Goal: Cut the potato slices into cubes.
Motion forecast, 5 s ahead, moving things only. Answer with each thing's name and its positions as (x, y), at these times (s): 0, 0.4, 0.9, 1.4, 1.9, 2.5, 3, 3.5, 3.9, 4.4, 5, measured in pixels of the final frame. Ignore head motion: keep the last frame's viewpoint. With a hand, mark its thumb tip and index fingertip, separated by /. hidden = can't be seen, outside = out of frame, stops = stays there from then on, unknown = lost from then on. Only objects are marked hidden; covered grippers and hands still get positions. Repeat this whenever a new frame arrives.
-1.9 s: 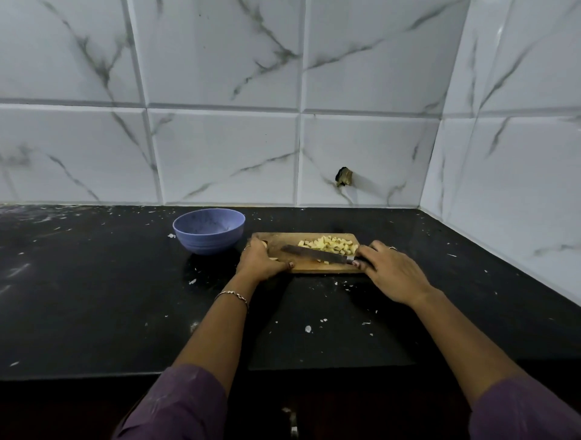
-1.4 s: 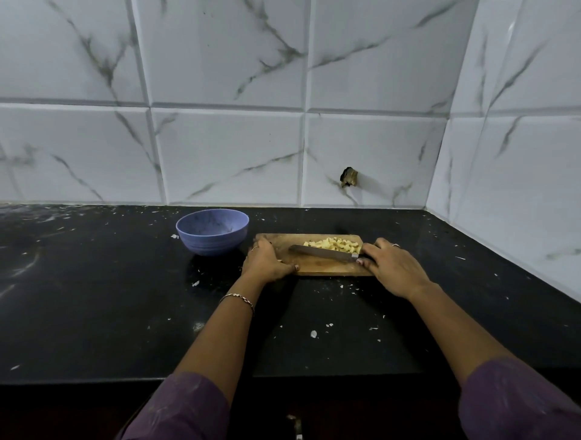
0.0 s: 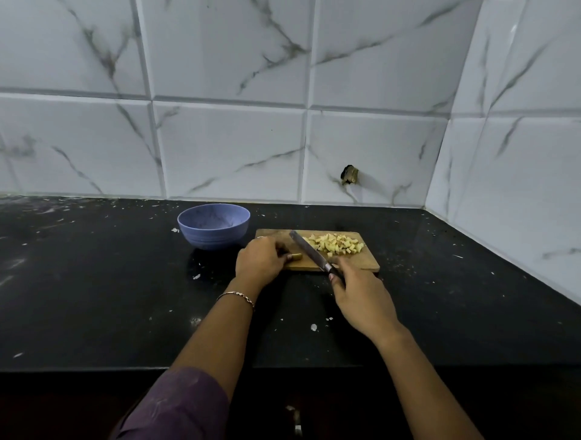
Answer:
black-handled kitchen knife: (316, 257) (318, 260) (313, 260) (312, 259) (317, 265) (312, 263) (316, 262) (312, 265) (309, 266) (312, 264) (307, 262)
right hand: (330, 270)/(328, 256) (331, 273)/(325, 251) (327, 280)/(322, 247) (327, 280)/(319, 247) (327, 281)/(324, 254) (320, 280)/(314, 259) (327, 285)/(322, 255) (321, 282)/(317, 257) (317, 283)/(312, 258) (321, 284)/(318, 254) (313, 278)/(310, 263)

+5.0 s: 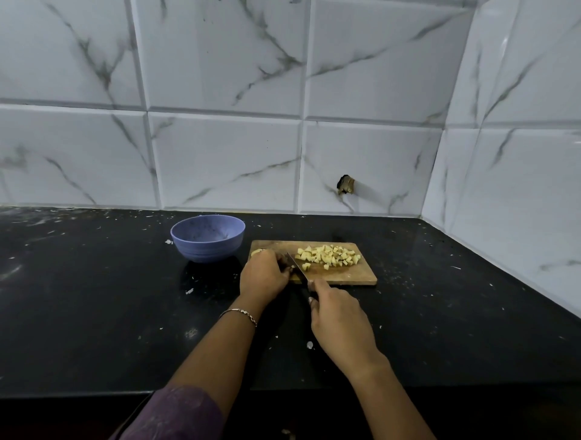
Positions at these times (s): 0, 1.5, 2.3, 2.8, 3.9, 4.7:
black-handled kitchen knife: (302, 276) (335, 263) (334, 260) (328, 255) (307, 255) (298, 235)
potato chunk with skin: (257, 252) (257, 252) (257, 252) hidden (264, 252) (282, 250)
left hand: (287, 265)/(284, 264) (306, 267)/(312, 240) (314, 260)/(323, 244) (299, 255)/(290, 228) (266, 258)/(266, 237) (286, 249)/(286, 242)
right hand: (309, 292)/(306, 277) (345, 271)/(343, 258) (348, 270)/(345, 257) (344, 267)/(343, 258) (324, 275)/(322, 256) (310, 257)/(312, 255)

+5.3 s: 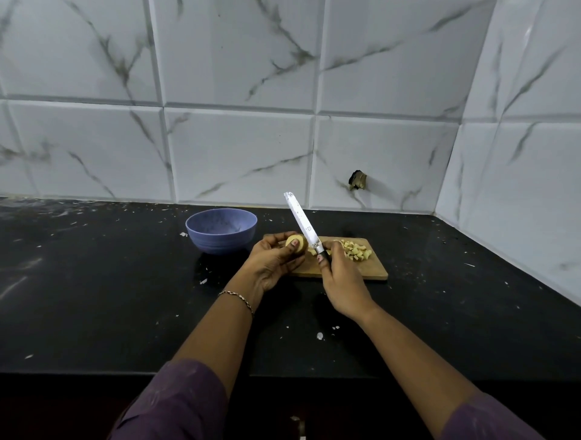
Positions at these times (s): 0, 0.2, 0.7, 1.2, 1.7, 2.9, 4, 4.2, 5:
black-handled kitchen knife: (309, 231) (308, 235) (310, 234) (307, 236) (305, 236) (301, 246) (319, 232) (320, 235) (314, 254)
potato chunk with skin: (296, 244) (293, 241) (297, 243) (295, 242) (298, 243) (298, 237) (281, 256) hidden hidden
left hand: (299, 243)/(298, 236) (294, 239)/(297, 235) (299, 242)/(300, 242) (296, 239)/(298, 241) (299, 240)/(299, 240) (293, 236)/(300, 237) (279, 247)/(271, 235) (310, 257)/(307, 248) (301, 255)/(299, 250)
right hand: (319, 256)/(317, 253) (318, 257)/(318, 257) (318, 255)/(319, 254) (317, 259)/(318, 260) (313, 260)/(316, 262) (310, 258)/(311, 257) (326, 250)/(330, 244) (328, 250)/(332, 243) (324, 266)/(321, 253)

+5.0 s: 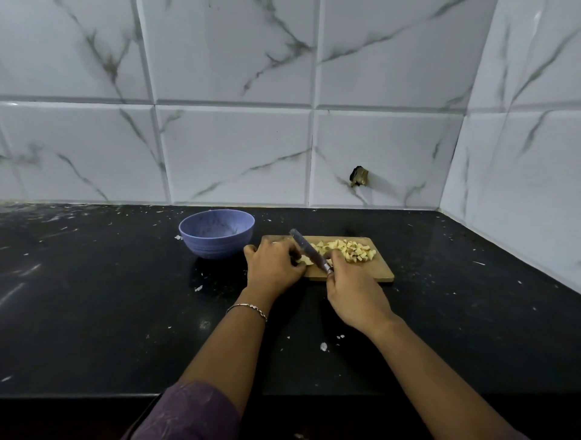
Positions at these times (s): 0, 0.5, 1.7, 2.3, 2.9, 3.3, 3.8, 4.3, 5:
black-handled kitchen knife: (315, 257) (309, 262) (308, 270) (304, 268) (334, 260) (339, 266) (333, 270) (330, 274) (329, 274)
potato slice: (306, 260) (300, 260) (305, 261) (305, 261) (306, 260) (311, 259) (319, 264) (317, 265) (315, 265)
left hand: (302, 257)/(299, 252) (299, 257)/(291, 257) (296, 257)/(288, 257) (294, 256)/(288, 258) (301, 257)/(296, 246) (309, 257)/(307, 247) (314, 261)/(313, 255) (313, 259)/(309, 265) (309, 257)/(305, 259)
right hand: (326, 269)/(323, 255) (324, 290)/(312, 265) (318, 296)/(312, 263) (311, 296)/(303, 266) (344, 278)/(340, 253) (347, 284)/(347, 264) (344, 286)/(339, 258) (342, 293)/(334, 262) (343, 290)/(334, 260)

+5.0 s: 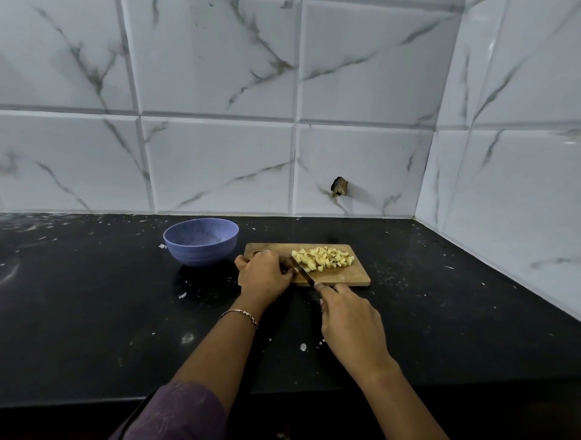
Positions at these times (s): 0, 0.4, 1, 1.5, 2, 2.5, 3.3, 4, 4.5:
potato slice: (296, 270) (294, 271) (289, 269) (280, 268) (279, 266) (281, 267) (293, 267) stops
left hand: (291, 264)/(287, 266) (289, 265)/(287, 266) (288, 263)/(284, 266) (271, 255)/(275, 248) (282, 264)/(272, 260) (279, 263)/(271, 261) (288, 268)/(293, 254) (285, 262)/(281, 268) (286, 262)/(280, 266)

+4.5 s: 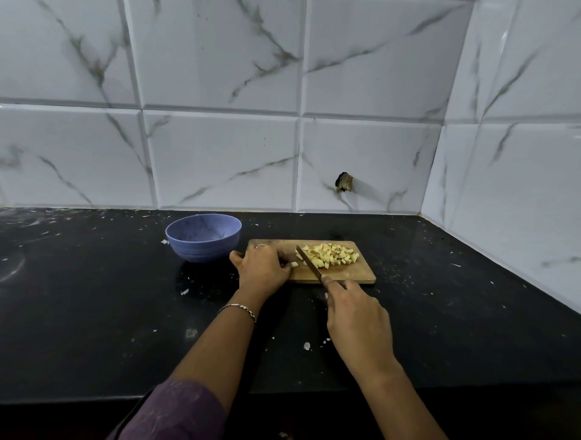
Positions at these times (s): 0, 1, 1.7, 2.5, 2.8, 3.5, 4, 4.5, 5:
potato slice: (294, 264) (290, 266) (289, 264) (263, 267) (280, 271) (296, 267) hidden hidden hidden
left hand: (290, 258)/(284, 263) (283, 258)/(277, 262) (286, 257)/(283, 259) (260, 269)/(274, 265) (270, 263)/(275, 258) (292, 261)/(283, 261) stops
right hand: (326, 288)/(322, 259) (318, 289)/(313, 269) (323, 291)/(316, 272) (324, 288)/(321, 274) (326, 286)/(323, 270) (322, 286)/(319, 268) (317, 290)/(312, 274) stops

